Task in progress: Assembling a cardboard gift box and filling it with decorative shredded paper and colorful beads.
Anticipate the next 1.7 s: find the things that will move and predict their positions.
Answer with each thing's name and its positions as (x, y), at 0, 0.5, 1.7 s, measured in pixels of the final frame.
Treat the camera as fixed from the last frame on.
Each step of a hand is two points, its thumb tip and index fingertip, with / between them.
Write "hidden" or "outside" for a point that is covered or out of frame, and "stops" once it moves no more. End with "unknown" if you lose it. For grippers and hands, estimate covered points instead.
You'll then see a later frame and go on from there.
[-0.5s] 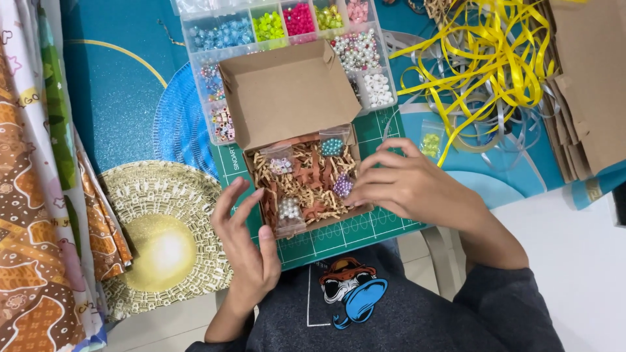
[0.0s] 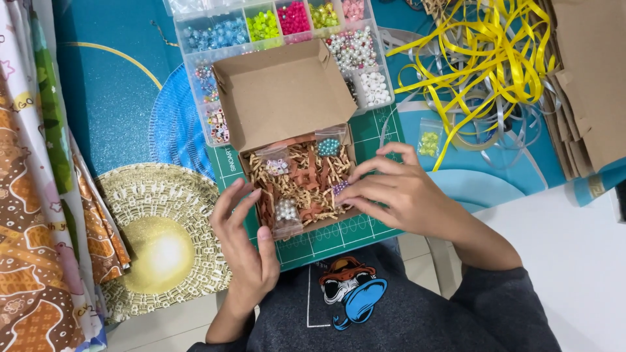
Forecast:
small bag of yellow-green beads: (428, 142) (428, 142) (338, 168)
right hand: (347, 201)/(340, 200) (382, 182)/(377, 177) (347, 157)/(340, 156)

